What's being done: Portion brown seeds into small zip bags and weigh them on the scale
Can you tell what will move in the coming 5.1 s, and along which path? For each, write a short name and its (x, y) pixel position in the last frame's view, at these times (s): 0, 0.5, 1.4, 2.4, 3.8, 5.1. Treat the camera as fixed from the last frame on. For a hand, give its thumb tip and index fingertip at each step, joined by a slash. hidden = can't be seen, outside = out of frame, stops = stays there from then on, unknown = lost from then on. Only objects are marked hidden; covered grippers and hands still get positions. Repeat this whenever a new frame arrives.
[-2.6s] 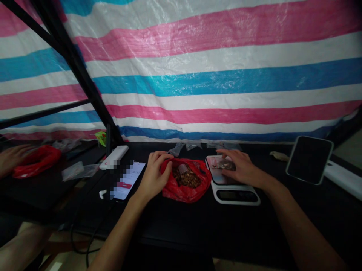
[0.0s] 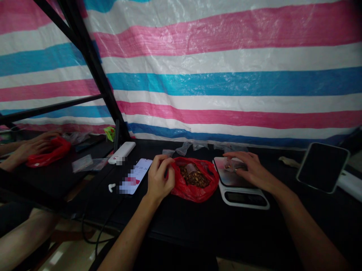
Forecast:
small zip bag of seeds: (232, 166) (207, 175) (198, 180) (196, 179) (197, 179) (197, 183)
left hand: (170, 166)/(176, 162) (209, 194)/(205, 172) (193, 175)/(200, 175) (192, 174)/(195, 173) (192, 176)/(196, 175) (198, 181)/(200, 182)
right hand: (238, 170)/(225, 157) (207, 174)/(207, 161) (205, 175)/(205, 162) (204, 171)/(205, 162) (202, 172)/(202, 161) (201, 178)/(201, 169)

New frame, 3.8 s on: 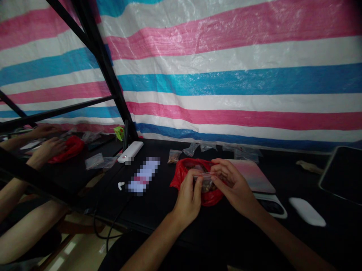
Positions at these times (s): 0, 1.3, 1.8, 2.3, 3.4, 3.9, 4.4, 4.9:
small zip bag of seeds: (206, 181) (207, 186) (171, 150) hidden (170, 155) stops
small clear zip bag: (191, 150) (191, 150) (191, 150) (191, 150) (204, 147) (218, 158) (218, 159) (218, 156)
left hand: (201, 178)/(205, 177) (207, 184)/(209, 185) (166, 142)/(164, 140) (177, 152)/(178, 153) (205, 151)/(205, 143) (222, 171)/(224, 150) (209, 164)/(218, 149) (219, 174)/(219, 145)
right hand: (212, 175)/(211, 163) (210, 181)/(211, 171) (217, 176)/(213, 162) (232, 169)/(225, 162) (225, 167)/(215, 159) (222, 166)/(220, 165) (224, 165)/(223, 157) (223, 165)/(220, 163)

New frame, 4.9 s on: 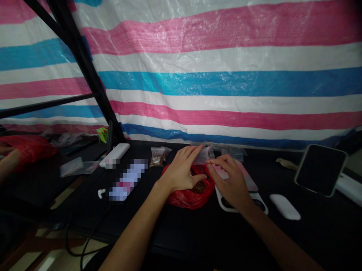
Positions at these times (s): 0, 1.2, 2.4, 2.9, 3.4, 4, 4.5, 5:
small clear zip bag: (204, 157) (184, 195) (164, 175) (160, 176) (166, 179) (164, 180) (163, 180) (158, 175)
small clear plastic scoop cup: hidden (197, 177) (189, 174) (197, 169) (193, 178) (190, 181) (192, 177) (195, 172)
left hand: (205, 175)/(205, 146) (180, 195)/(183, 192) (175, 176)/(169, 177) (165, 176)/(165, 176) (179, 181)/(172, 177) (177, 180)/(170, 175) (178, 177)/(175, 173) (165, 172)/(163, 168)
right hand: (209, 166)/(207, 163) (202, 179)/(193, 179) (189, 178)/(185, 171) (202, 174)/(192, 169) (195, 180)/(188, 176) (190, 183)/(185, 178) (192, 182)/(188, 173) (191, 178)/(189, 170)

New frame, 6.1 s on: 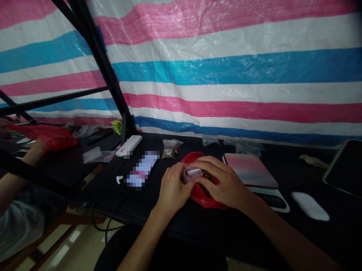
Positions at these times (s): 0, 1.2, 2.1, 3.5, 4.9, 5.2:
small clear zip bag: (186, 177) (180, 177) (177, 174) (185, 178) (168, 177) (175, 177)
small clear plastic scoop cup: (194, 173) (208, 175) (201, 174) (191, 174) (207, 172) (210, 173)
red plastic bag of seeds: (205, 186) (205, 186) (204, 185) (205, 190) (202, 179) (204, 182)
left hand: (194, 177)/(191, 171) (191, 179)/(185, 177) (191, 176)/(184, 173) (194, 178)/(192, 172) (183, 171)/(174, 172) (188, 178)/(180, 175)
right hand: (198, 176)/(189, 167) (212, 180)/(203, 177) (203, 178)/(198, 173) (196, 178)/(188, 170) (213, 172)/(203, 168) (218, 176)/(203, 171)

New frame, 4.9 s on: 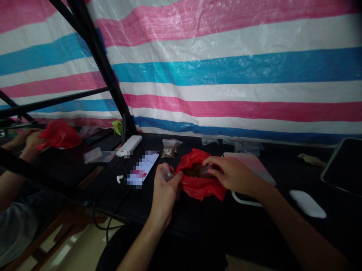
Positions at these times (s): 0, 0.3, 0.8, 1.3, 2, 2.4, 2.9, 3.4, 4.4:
small clear zip bag: (167, 175) (174, 176) (174, 176) (175, 176) (178, 175) (183, 178) (184, 178) (181, 176) (181, 176)
small clear plastic scoop cup: (206, 171) (209, 172) (200, 176) (200, 174) (197, 167) (191, 172) (192, 171) (200, 164) (210, 169)
red plastic bag of seeds: (200, 177) (203, 180) (201, 181) (200, 180) (203, 185) stops
left hand: (182, 170)/(173, 171) (187, 177)/(179, 173) (189, 178)/(182, 173) (190, 176)/(183, 173) (185, 172)/(183, 172) (189, 176)/(190, 173) (192, 175)/(191, 172) (190, 175)/(186, 177) (193, 180)/(191, 175)
right hand: (212, 170)/(202, 167) (217, 174)/(202, 170) (206, 180)/(198, 173) (208, 178)/(198, 174) (206, 171)/(196, 163) (201, 173)/(187, 168) (202, 171)/(190, 165) (207, 167)/(198, 160) (213, 172)/(207, 168)

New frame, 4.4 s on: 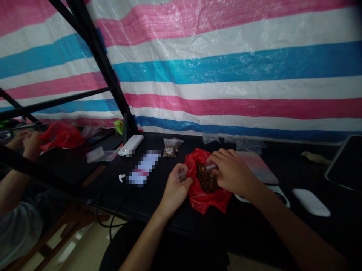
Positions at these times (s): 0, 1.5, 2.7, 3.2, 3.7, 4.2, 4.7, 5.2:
small clear zip bag: (182, 175) (188, 171) (182, 173) (181, 173) (203, 205) (199, 192) (179, 175) (178, 176)
small clear plastic scoop cup: (211, 167) (202, 158) (207, 169) (207, 169) (207, 169) (205, 166) (208, 174) (201, 168)
left hand: (194, 178)/(192, 173) (192, 168)/(191, 168) (189, 168)/(185, 170) (188, 168)/(184, 169) (209, 200)/(203, 199) (202, 190)/(199, 187) (192, 174)/(183, 172) (192, 177)/(183, 174)
right hand: (214, 170)/(208, 167) (208, 161)/(201, 154) outside unknown

